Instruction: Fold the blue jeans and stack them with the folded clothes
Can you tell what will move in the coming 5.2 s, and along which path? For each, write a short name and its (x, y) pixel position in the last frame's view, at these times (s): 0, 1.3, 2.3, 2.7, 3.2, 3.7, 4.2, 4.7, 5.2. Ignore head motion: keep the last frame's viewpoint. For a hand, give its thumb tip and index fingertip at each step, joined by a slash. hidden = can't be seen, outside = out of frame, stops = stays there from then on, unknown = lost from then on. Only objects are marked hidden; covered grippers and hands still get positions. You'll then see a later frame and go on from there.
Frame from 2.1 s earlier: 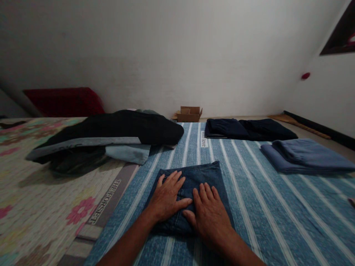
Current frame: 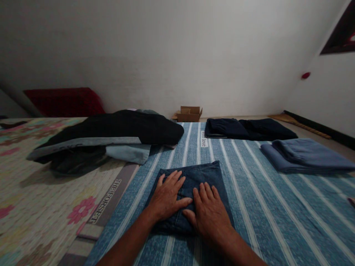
folded blue jeans: (190, 197) (190, 197) (190, 197) (190, 197) (186, 198) (186, 196) (203, 163) (232, 112) (227, 122)
left hand: (189, 200)/(186, 180) (178, 192)/(176, 176) (163, 195)/(156, 198) (164, 193)/(156, 189) (161, 192)/(157, 189) (161, 195)/(163, 192) (185, 164)/(182, 159) (217, 114)/(212, 112) (215, 122)/(210, 121)

